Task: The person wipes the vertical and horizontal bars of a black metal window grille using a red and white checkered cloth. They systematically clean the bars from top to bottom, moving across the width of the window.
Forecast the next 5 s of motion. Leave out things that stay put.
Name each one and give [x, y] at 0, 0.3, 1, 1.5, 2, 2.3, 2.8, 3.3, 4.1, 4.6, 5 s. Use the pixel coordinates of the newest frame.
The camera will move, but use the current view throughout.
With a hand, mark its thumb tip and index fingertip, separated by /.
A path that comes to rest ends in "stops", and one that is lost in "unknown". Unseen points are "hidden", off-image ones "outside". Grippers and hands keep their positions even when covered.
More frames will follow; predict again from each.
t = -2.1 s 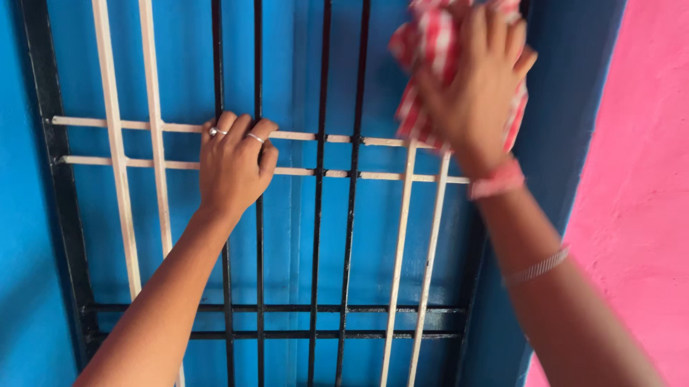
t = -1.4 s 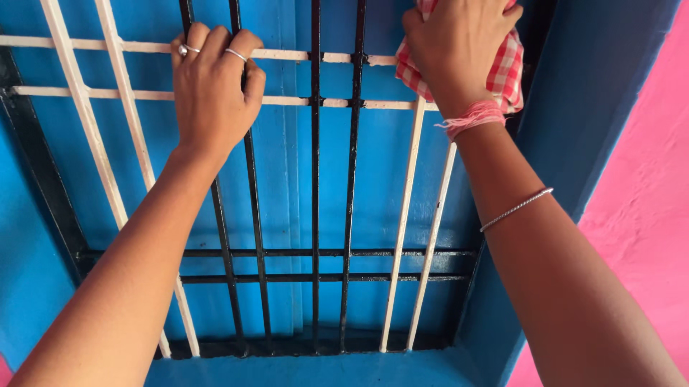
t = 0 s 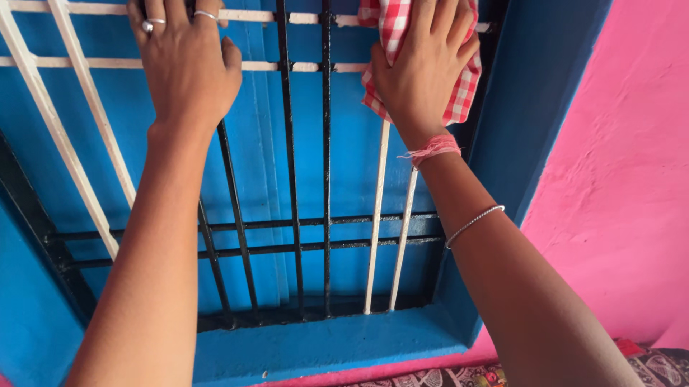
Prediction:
red and white checkered cloth: [420, 56] [418, 64] [404, 165] [399, 210] [410, 108] [400, 148] [429, 184] [461, 76] [439, 276] [406, 260] [415, 258]
left hand: [215, 46]/[209, 4] [216, 45]/[211, 5] [212, 50]/[207, 6] [206, 38]/[197, 13] [312, 172]/[286, 137] [307, 210]/[286, 184] [307, 220]/[284, 194] [309, 220]/[287, 197] [310, 227]/[289, 205] stops
right hand: [381, 40]/outside [380, 59]/outside [376, 183]/[399, 132] [373, 219]/[392, 171] [387, 108]/[416, 51] [379, 160]/[409, 112] [416, 207]/[430, 150] [435, 97]/[451, 54] [430, 284]/[450, 249] [396, 259]/[417, 212] [408, 250]/[420, 213]

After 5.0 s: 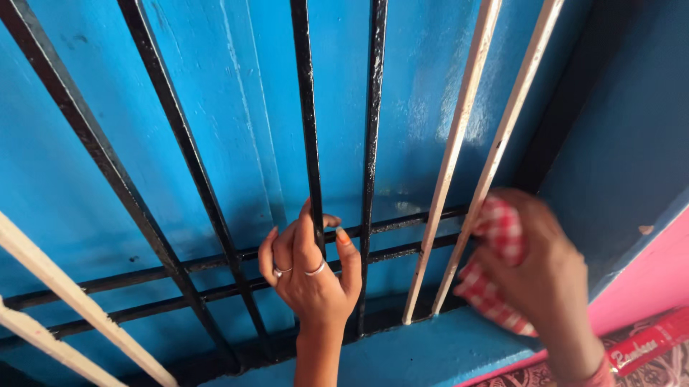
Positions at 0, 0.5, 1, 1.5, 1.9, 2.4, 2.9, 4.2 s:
red and white checkered cloth: [495, 261] [487, 264] [482, 261] [486, 258] [565, 195] [476, 253] [517, 237] [514, 258]
right hand: [479, 247]/[498, 193] [473, 247]/[495, 191] [469, 249]/[497, 193] [472, 249]/[496, 193] [524, 201]/[600, 165] [456, 277]/[454, 232] [510, 219]/[515, 172] [486, 257]/[514, 207]

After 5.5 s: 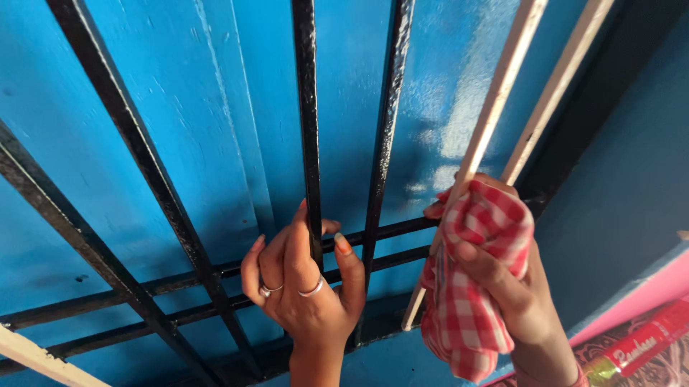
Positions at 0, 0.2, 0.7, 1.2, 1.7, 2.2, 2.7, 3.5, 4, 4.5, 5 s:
red and white checkered cloth: [477, 274] [471, 272] [466, 270] [534, 272] [493, 248] [459, 280] [471, 205] [443, 252] [631, 199] [529, 194] [589, 57]
left hand: [339, 235]/[303, 210] [340, 238]/[305, 214] [342, 241]/[307, 224] [344, 243]/[308, 220] [334, 231]/[297, 206] [344, 233]/[303, 202] [341, 240]/[298, 207] [335, 243]/[299, 218] [332, 252]/[294, 227] [344, 245]/[277, 191] [369, 252]/[302, 180]
right hand: [460, 246]/[466, 181] [462, 261]/[470, 192] [437, 275]/[491, 215] [459, 283]/[493, 210] [444, 278]/[493, 213] [439, 289]/[460, 255] [416, 235]/[451, 165] [427, 314]/[419, 225] [537, 213]/[586, 142] [476, 193]/[534, 167] [539, 55]/outside

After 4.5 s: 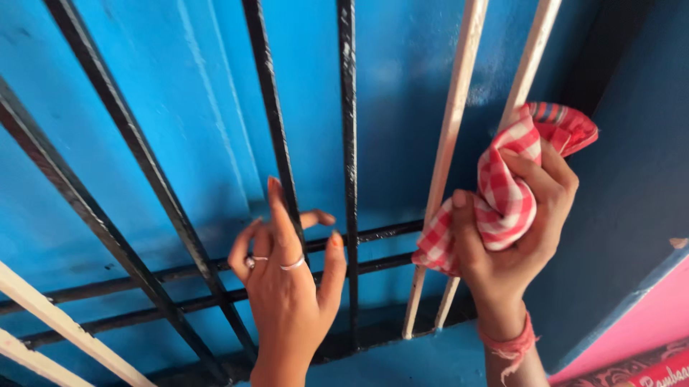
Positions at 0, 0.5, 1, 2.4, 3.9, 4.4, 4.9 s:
red and white checkered cloth: [502, 191] [544, 64] [517, 153] [383, 290] [381, 298] [413, 279] [407, 258]
left hand: [335, 238]/[271, 186] [356, 245]/[291, 176] [355, 241]/[290, 170] [312, 252]/[281, 181] [176, 251]/[170, 229] [174, 246]/[176, 223] [168, 237]/[173, 217]
right hand: [454, 191]/[505, 166] [501, 64]/[572, 8] [482, 138]/[542, 102] [353, 300]/[372, 215] [354, 309]/[371, 223] [367, 292]/[390, 211] [370, 279]/[450, 191]

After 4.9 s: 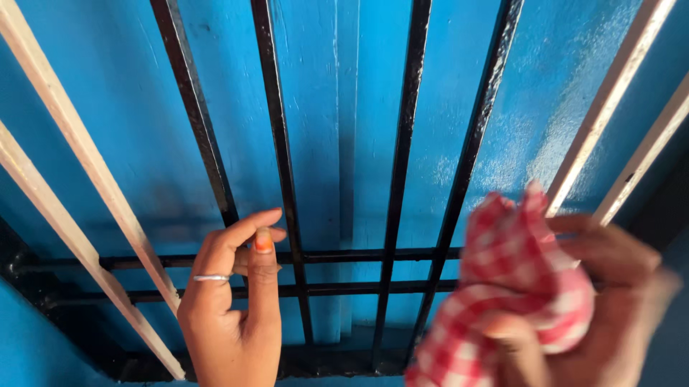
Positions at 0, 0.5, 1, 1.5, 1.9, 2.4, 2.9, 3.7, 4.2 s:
red and white checkered cloth: [511, 290] [447, 312] [414, 322] [626, 325] [465, 342] [475, 350] [497, 352] [488, 354] [466, 355]
left hand: [269, 235]/[271, 217] [266, 234]/[267, 214] [267, 236]/[268, 216] [298, 272]/[303, 244] [373, 318]/[352, 276] [375, 327]/[350, 281] [373, 329]/[349, 283] [372, 329]/[350, 280] [329, 312]/[326, 266]
right hand: [472, 306]/[562, 228] [400, 334]/[422, 251] [376, 348]/[403, 259] [416, 335]/[436, 265] [440, 335]/[462, 273] [440, 357]/[455, 275] [462, 351]/[479, 287] [449, 346]/[469, 285] [439, 359]/[452, 281]

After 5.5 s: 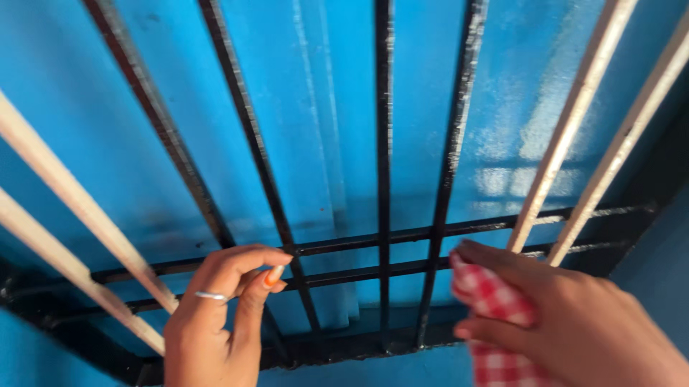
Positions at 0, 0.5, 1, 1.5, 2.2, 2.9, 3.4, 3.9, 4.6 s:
red and white checkered cloth: [495, 314] [423, 314] [415, 320] [555, 292] [433, 288] [317, 285] [323, 290] [379, 290] [254, 288]
left hand: [273, 270]/[277, 252] [278, 267]/[279, 247] [275, 265]/[277, 246] [278, 263]/[278, 249] [246, 253]/[253, 238] [226, 248]/[236, 232] [211, 250]/[216, 233] [141, 254]/[140, 240] [155, 255]/[156, 235]
right hand: [467, 326]/[476, 256] [389, 342]/[403, 252] [385, 350]/[399, 255] [493, 312]/[544, 203] [405, 329]/[410, 230] [293, 319]/[303, 228] [290, 319]/[308, 231] [354, 334]/[356, 251] [250, 335]/[254, 244]

